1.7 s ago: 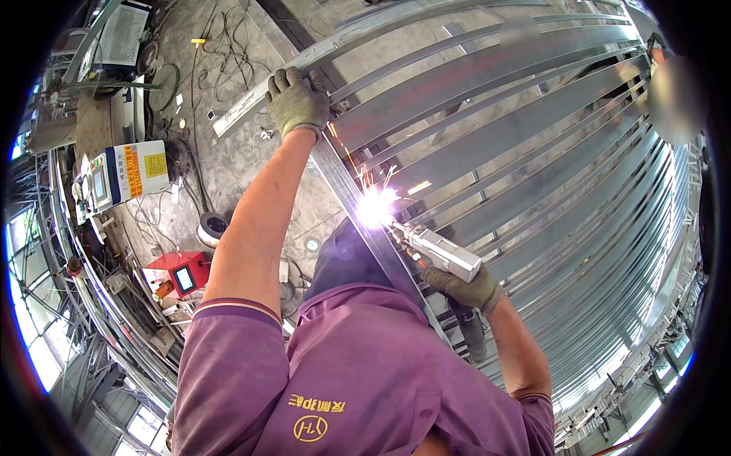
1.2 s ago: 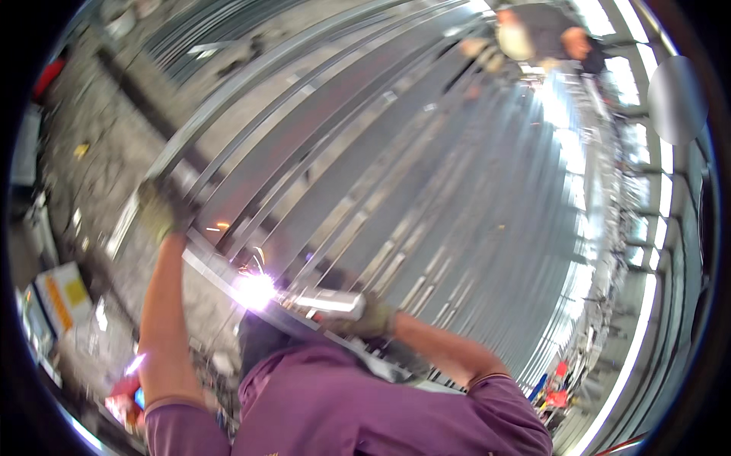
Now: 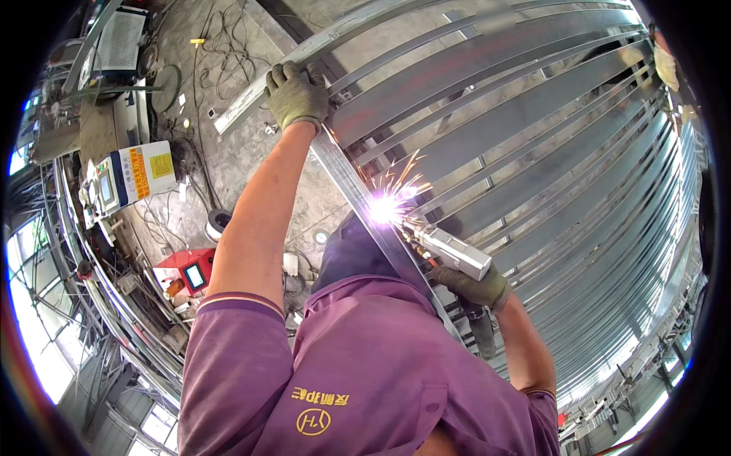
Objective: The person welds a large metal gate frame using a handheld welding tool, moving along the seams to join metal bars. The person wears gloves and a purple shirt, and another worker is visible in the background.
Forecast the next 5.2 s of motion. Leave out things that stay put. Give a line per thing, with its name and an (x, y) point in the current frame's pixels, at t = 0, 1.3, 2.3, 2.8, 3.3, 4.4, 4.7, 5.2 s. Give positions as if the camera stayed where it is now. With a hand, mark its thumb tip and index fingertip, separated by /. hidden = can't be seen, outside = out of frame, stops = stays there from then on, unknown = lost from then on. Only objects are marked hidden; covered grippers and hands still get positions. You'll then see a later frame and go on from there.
silver handheld welding gun with hose: (452, 251) (435, 258) (454, 240) (439, 236) (435, 236) (435, 239) (447, 247) (426, 183)
left hand: (315, 67)/(293, 65) (316, 72)/(298, 65) (295, 72)/(275, 71) (293, 73)/(280, 77) stops
right hand: (437, 278)/(438, 254) (425, 286)/(432, 270) (432, 277)/(434, 251) (420, 265)/(420, 238) (417, 265)/(416, 238) (416, 268)/(418, 243) (426, 272)/(427, 250) (409, 212)/(408, 197)

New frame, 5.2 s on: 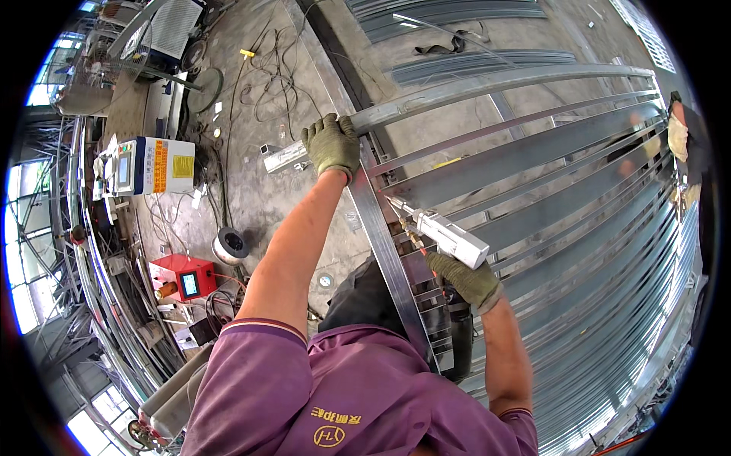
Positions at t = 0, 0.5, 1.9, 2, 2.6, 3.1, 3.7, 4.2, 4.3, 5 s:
silver handheld welding gun with hose: (450, 238) (439, 232) (392, 246) (393, 241) (409, 233) (422, 244) (425, 245) (428, 246) stops
left hand: (346, 117)/(337, 118) (344, 117)/(335, 117) (335, 139)/(327, 130) (311, 130)/(299, 131) (315, 125)/(306, 124) (322, 128)/(313, 129) (322, 126)/(316, 129) stops
right hand: (432, 261)/(432, 248) (421, 255)/(419, 239) (393, 262)/(396, 246) (382, 267)/(385, 250) (391, 261)/(395, 241) (404, 268)/(409, 249) (407, 270)/(411, 248) (409, 271)/(413, 249) (411, 272)/(414, 248) (413, 277)/(417, 251)

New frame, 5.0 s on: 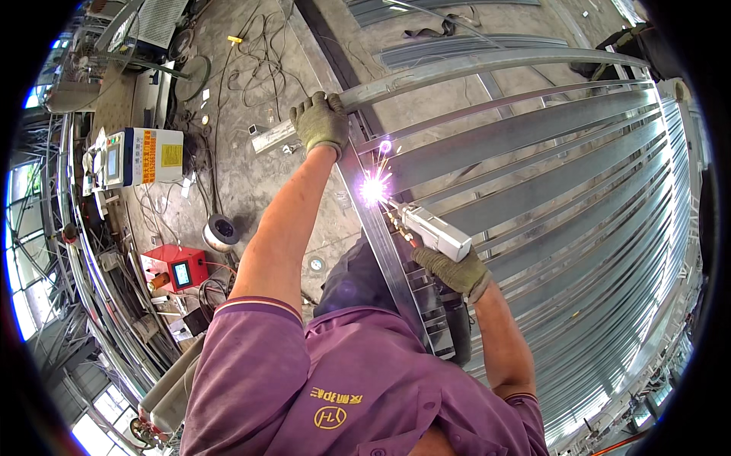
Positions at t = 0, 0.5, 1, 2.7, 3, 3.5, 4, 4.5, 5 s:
silver handheld welding gun with hose: (434, 231) (436, 234) (438, 238) (425, 186) (422, 185) (420, 188) (421, 188) (422, 190) (425, 194)
right hand: (414, 258)/(419, 233) (417, 261)/(420, 234) (419, 261)/(421, 239) (406, 209)/(405, 193) (404, 211)/(404, 191) (401, 214)/(403, 197) (402, 213)/(405, 198) (403, 217)/(407, 202) (404, 219)/(408, 200)

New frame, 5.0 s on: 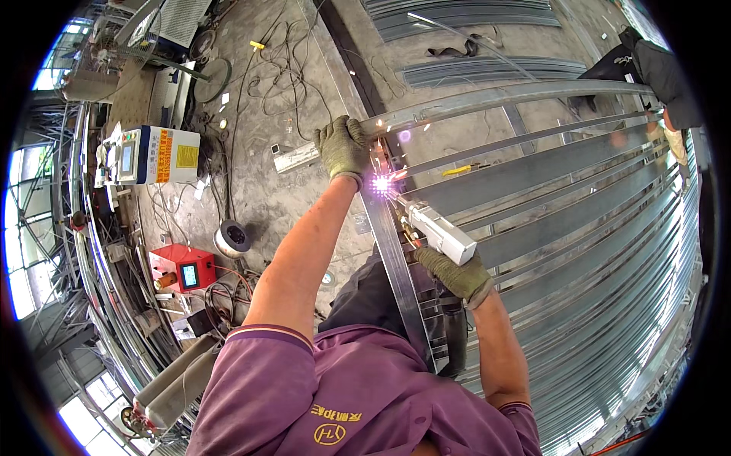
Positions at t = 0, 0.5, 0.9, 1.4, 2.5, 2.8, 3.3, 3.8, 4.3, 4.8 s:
silver handheld welding gun with hose: (440, 231) (497, 288) (462, 344) (332, 218) (319, 64) (325, 61) (331, 86) (313, 106) (310, 125) (321, 119)
left hand: (352, 122)/(348, 120) (354, 130)/(349, 128) (362, 120)/(349, 115) (345, 286)/(369, 267) (331, 82)/(335, 94) (338, 85)/(337, 91) (333, 109)/(330, 112) (305, 120)/(307, 116) (330, 163)/(329, 139) (327, 159)/(330, 135)
right hand: (418, 255)/(423, 235) (465, 307)/(467, 296) (438, 339)/(453, 334) (310, 239)/(346, 220) (340, 294)/(357, 293) (340, 303)/(351, 303) (353, 307)/(362, 309) (356, 292)/(363, 296) (373, 293)/(380, 297) (380, 317)/(380, 320)

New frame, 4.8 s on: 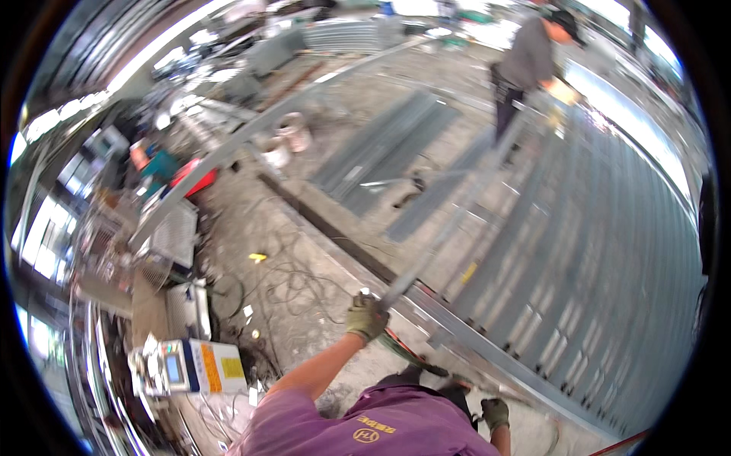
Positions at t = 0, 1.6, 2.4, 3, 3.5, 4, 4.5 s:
left hand: (384, 318)/(376, 302) (575, 388)/(583, 380) unknown
right hand: (483, 402)/(484, 405) outside outside (514, 455)/outside outside stops

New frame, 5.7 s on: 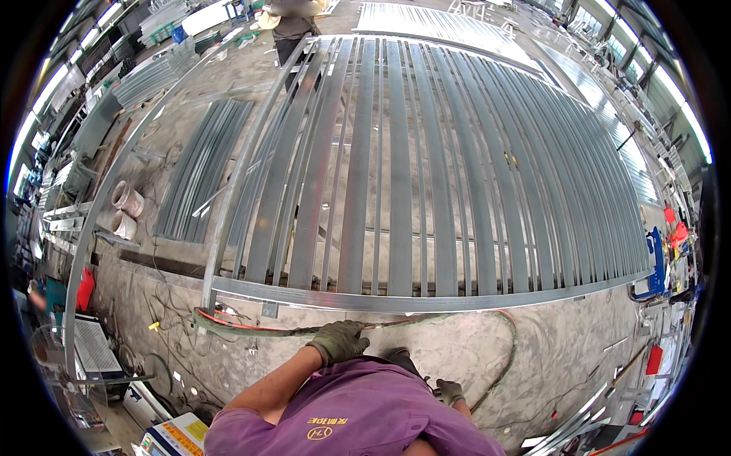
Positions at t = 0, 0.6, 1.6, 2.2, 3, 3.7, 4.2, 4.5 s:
left hand: (367, 342)/(368, 328) (359, 339)/(352, 327) (355, 333)/(341, 314) (351, 335)/(339, 317) (354, 330)/(340, 313) stops

